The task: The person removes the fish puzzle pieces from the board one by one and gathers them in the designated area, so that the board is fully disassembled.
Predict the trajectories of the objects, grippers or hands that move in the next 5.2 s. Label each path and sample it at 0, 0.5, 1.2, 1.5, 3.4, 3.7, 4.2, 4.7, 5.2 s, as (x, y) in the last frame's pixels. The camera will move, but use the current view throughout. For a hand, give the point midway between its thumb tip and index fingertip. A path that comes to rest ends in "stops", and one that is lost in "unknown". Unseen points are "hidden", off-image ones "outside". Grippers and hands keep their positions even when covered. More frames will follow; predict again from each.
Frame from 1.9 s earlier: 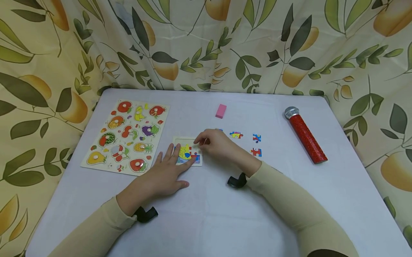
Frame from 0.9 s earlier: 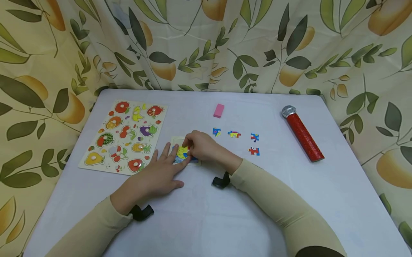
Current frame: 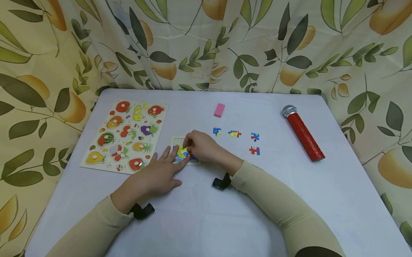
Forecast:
yellow fish body puzzle piece: (185, 151) (185, 149) (188, 145) (197, 142) (234, 147) stops
right hand: (193, 148) (191, 148) (194, 144) (203, 141) (241, 144) (242, 144) (242, 144) (235, 139) (202, 141)

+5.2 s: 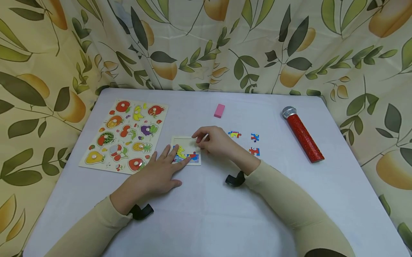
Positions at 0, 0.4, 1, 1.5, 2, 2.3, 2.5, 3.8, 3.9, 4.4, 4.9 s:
fish eye puzzle piece: (180, 151) (180, 151) (177, 151) (177, 151) (177, 151) (177, 150) (177, 150) (194, 141) (201, 141) (214, 145) (215, 146)
left hand: (194, 171) (194, 171) (196, 179) unknown
right hand: (202, 142) (186, 145) (186, 148) (186, 148) (185, 147) (185, 146) (185, 146) (203, 138) (210, 139) (224, 142) (224, 144)

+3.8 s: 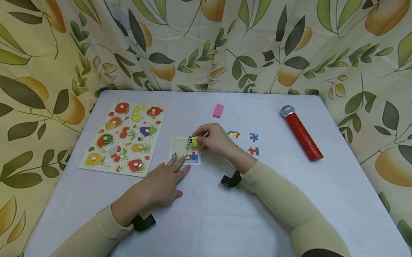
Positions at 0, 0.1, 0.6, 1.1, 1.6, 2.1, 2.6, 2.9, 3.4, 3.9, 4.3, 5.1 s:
fish eye puzzle piece: (192, 141) (199, 141) (213, 145) stops
right hand: (202, 138) (209, 139) (223, 142) (223, 144) (223, 143) (223, 143) (224, 138) (220, 138) (195, 146) (185, 149) (184, 153) (183, 157)

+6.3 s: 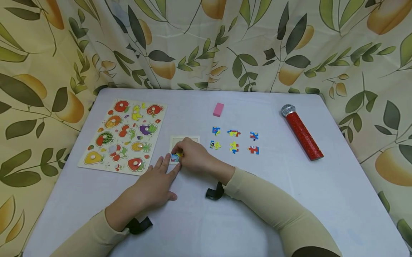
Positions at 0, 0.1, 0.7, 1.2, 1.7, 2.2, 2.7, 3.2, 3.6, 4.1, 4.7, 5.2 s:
light blue corner puzzle piece: (175, 158) (175, 158) (175, 157) (175, 156) (176, 156) (177, 154) (190, 151) (208, 157) (213, 160) stops
right hand: (183, 156) (183, 156) (183, 156) (181, 154) (182, 155) (184, 152) (197, 149) (214, 154) (219, 158) (220, 158) (215, 151) (192, 150)

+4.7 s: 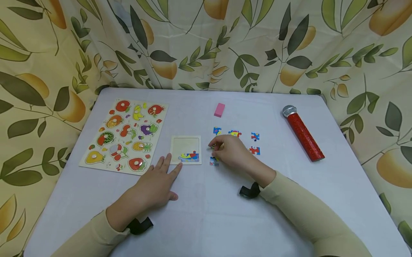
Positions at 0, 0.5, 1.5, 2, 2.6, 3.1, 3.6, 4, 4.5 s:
yellow and blue edge puzzle piece: (185, 158) (185, 158) (184, 157) (184, 157) (184, 157) (190, 155) (209, 154) (220, 157) (229, 161)
right hand: (216, 151) (193, 150) (191, 158) (192, 154) (191, 154) (198, 152) (216, 151) (228, 154) (237, 158)

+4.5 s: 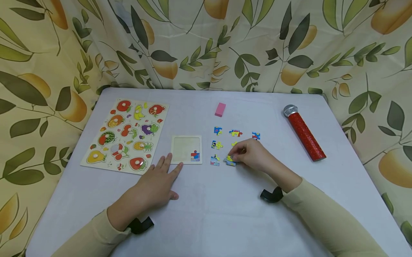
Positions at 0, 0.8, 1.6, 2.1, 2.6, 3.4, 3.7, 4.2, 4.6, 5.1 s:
red and blue corner puzzle piece: (196, 156) (196, 156) (196, 156) (196, 156) (195, 155) (195, 156) (196, 156) (194, 155) (195, 154) (212, 152)
right hand: (238, 158) (241, 160) (237, 154) (216, 153) (201, 155) (200, 158) (200, 157) (200, 156) (201, 153) (217, 151)

